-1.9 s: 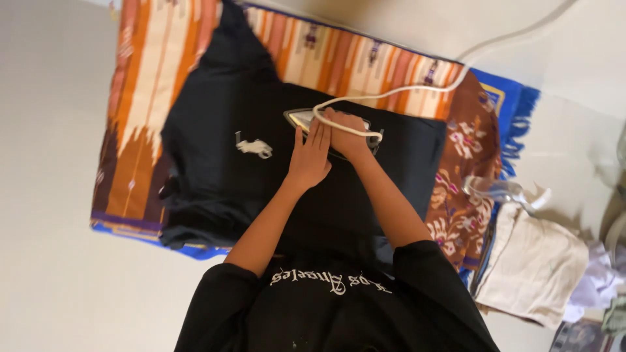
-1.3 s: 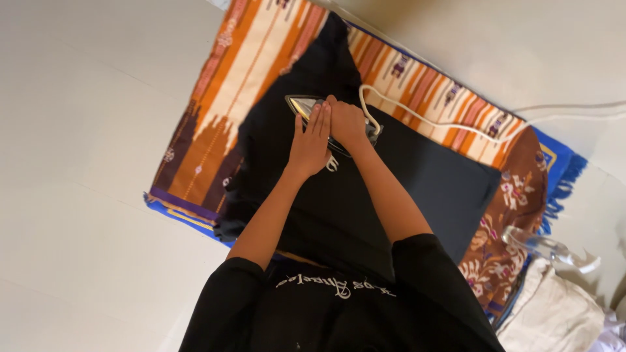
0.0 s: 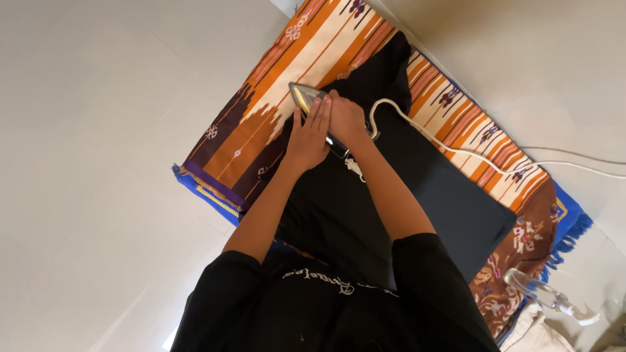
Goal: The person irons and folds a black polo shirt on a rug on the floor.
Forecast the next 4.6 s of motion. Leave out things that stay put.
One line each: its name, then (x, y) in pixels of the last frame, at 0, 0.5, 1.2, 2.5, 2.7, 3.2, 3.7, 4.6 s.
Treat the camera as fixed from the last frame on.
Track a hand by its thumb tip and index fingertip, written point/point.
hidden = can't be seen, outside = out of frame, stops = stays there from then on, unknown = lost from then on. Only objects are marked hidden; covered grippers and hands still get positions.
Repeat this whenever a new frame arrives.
clothes iron with white cord: (331, 118) (355, 165) (329, 150) (354, 230) (371, 250) (409, 292) (422, 309) (351, 230)
left hand: (324, 144)/(328, 102) (341, 196)/(355, 158) (319, 184)/(326, 139) (340, 257)/(363, 215) (354, 274)/(381, 236) (386, 312)/(422, 286) (397, 317)/(429, 301) (329, 243)/(350, 216)
right hand: (326, 103)/(331, 104) (353, 154)/(357, 154) (322, 136)/(333, 141) (349, 219)/(356, 218) (366, 239)/(371, 238) (404, 284)/(410, 281) (420, 299)/(423, 298) (347, 217)/(353, 218)

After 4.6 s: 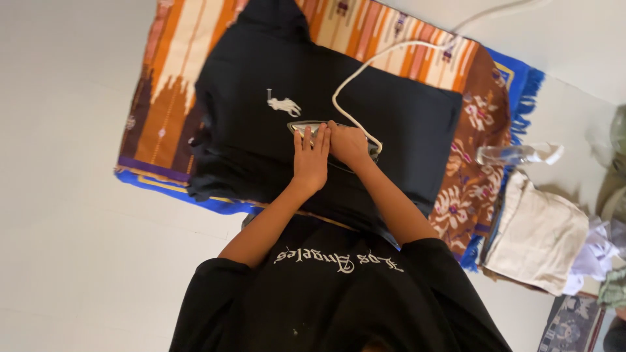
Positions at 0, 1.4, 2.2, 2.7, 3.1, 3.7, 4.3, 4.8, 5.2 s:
clothes iron with white cord: (335, 142) (276, 85) (372, 134) (415, 162) (427, 173) (382, 177) (410, 189) (382, 175) (346, 151)
left hand: (320, 162)/(327, 128) (261, 104)/(260, 66) (347, 151)/(365, 118) (388, 176)/(410, 150) (403, 182)/(422, 161) (360, 196)/(372, 167) (385, 204)/(405, 180) (359, 194)/(375, 165) (324, 171)/(336, 142)
right hand: (326, 133)/(332, 132) (266, 72)/(272, 72) (366, 121)/(374, 123) (410, 155)/(418, 153) (422, 166)/(430, 164) (372, 171)/(379, 169) (403, 184)/(411, 182) (374, 169)/(382, 167) (336, 145)/(343, 144)

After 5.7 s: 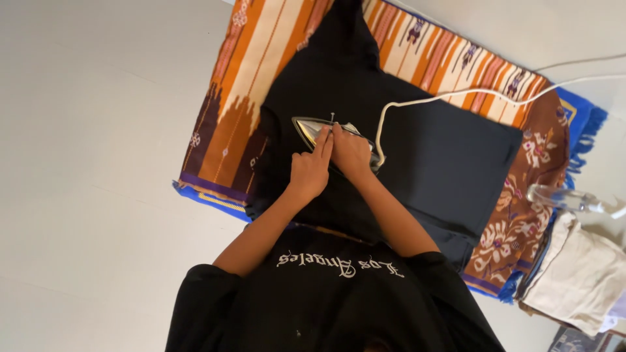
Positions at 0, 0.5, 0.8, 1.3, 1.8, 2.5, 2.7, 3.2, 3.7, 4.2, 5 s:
clothes iron with white cord: (336, 143) (324, 108) (348, 108) (400, 133) (379, 165) (350, 167) (383, 181) (443, 215) (443, 214) (394, 185) (333, 147)
left hand: (317, 165)/(327, 133) (315, 128)/(318, 93) (334, 128)/(342, 93) (381, 144)/(399, 119) (357, 179)/(375, 152) (330, 192)/(340, 158) (359, 201)/(373, 171) (417, 226)/(441, 205) (415, 226)/(441, 205) (368, 206)/(385, 174) (322, 168)/(324, 138)
right hand: (328, 137)/(336, 127) (312, 99)/(327, 95) (335, 100)/(352, 96) (396, 121)/(405, 123) (373, 155)/(381, 155) (343, 160)/(348, 158) (377, 173)/(382, 171) (441, 207)/(448, 208) (438, 207)/(445, 206) (385, 178)/(393, 176) (321, 142)/(332, 136)

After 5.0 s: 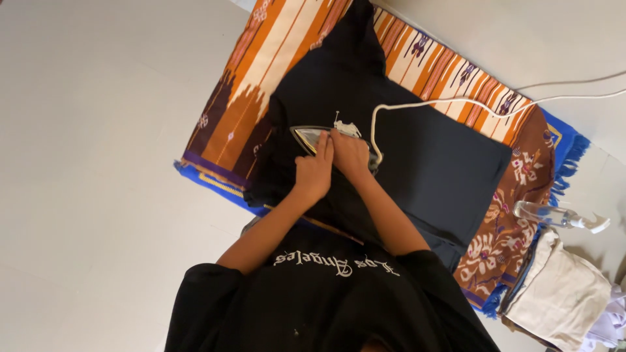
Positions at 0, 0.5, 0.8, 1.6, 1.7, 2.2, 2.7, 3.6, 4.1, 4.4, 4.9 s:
clothes iron with white cord: (335, 149) (341, 121) (338, 100) (407, 129) (408, 130) (367, 132) (418, 147) (376, 168) (409, 193) (450, 226) (436, 220)
left hand: (322, 168)/(327, 139) (326, 143)/(335, 108) (323, 119)/(332, 85) (387, 138)/(405, 113) (388, 138)/(407, 115) (341, 151)/(359, 120) (393, 153)/(415, 132) (347, 183)/(366, 157) (378, 207)/(401, 183) (427, 231)/(449, 217) (413, 231)/(433, 212)
right hand: (323, 143)/(334, 138) (328, 113)/(344, 114) (327, 89)/(341, 91) (405, 115)/(412, 117) (405, 116)/(414, 119) (358, 124)/(366, 124) (415, 136)/(421, 136) (368, 161)/(374, 159) (402, 186)/(409, 186) (447, 218)/(454, 219) (429, 213)/(437, 211)

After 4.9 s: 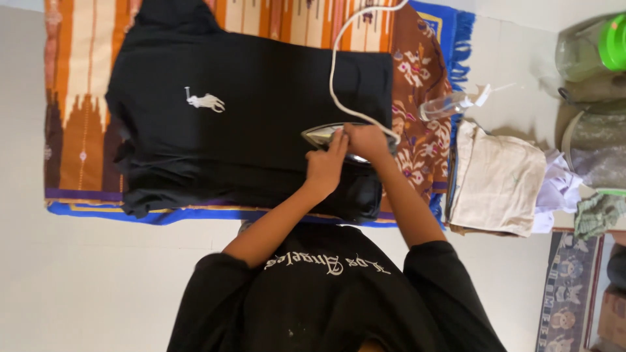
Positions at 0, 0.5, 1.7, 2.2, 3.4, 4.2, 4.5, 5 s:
clothes iron with white cord: (350, 142) (277, 127) (211, 87) (199, 83) (315, 161) (353, 165) (359, 149) (370, 105)
left hand: (333, 162)/(342, 135) (265, 152)/(264, 118) (211, 112)/(201, 76) (192, 106)/(186, 71) (297, 187)/(306, 156) (335, 185)/(345, 157) (340, 167)/(352, 139) (347, 128)/(361, 95)
right hand: (342, 138)/(349, 132) (267, 120)/(274, 117) (202, 80)/(213, 79) (181, 78)/(198, 74) (306, 164)/(313, 156) (347, 158)/(353, 156) (353, 141)/(361, 139) (363, 99)/(370, 92)

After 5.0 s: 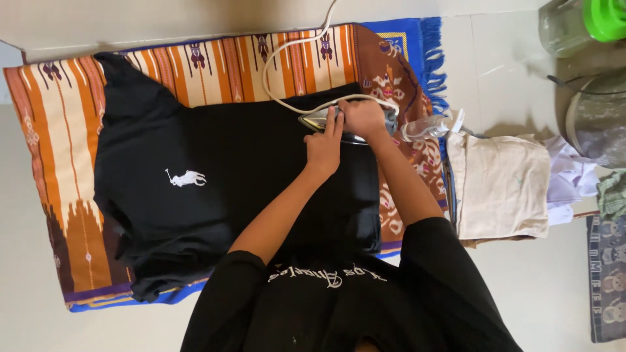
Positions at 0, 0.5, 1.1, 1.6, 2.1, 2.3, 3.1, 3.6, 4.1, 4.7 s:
clothes iron with white cord: (348, 121) (345, 114) (286, 113) (223, 108) (176, 108) (178, 109) (251, 173) (307, 192) (284, 177) (201, 162)
left hand: (331, 148)/(338, 114) (326, 138)/(333, 105) (275, 139)/(272, 101) (216, 135)/(203, 96) (172, 132)/(152, 96) (173, 136)/(154, 98) (249, 199)/(238, 167) (297, 218)/(295, 184) (275, 201)/(269, 168) (194, 187)/(178, 153)
right hand: (340, 117)/(345, 109) (335, 108)/(340, 103) (276, 104)/(281, 99) (215, 99)/(219, 94) (164, 98)/(170, 96) (166, 101)/(172, 97) (242, 169)/(248, 164) (297, 184)/(304, 181) (276, 167)/(281, 164) (190, 153)/(194, 148)

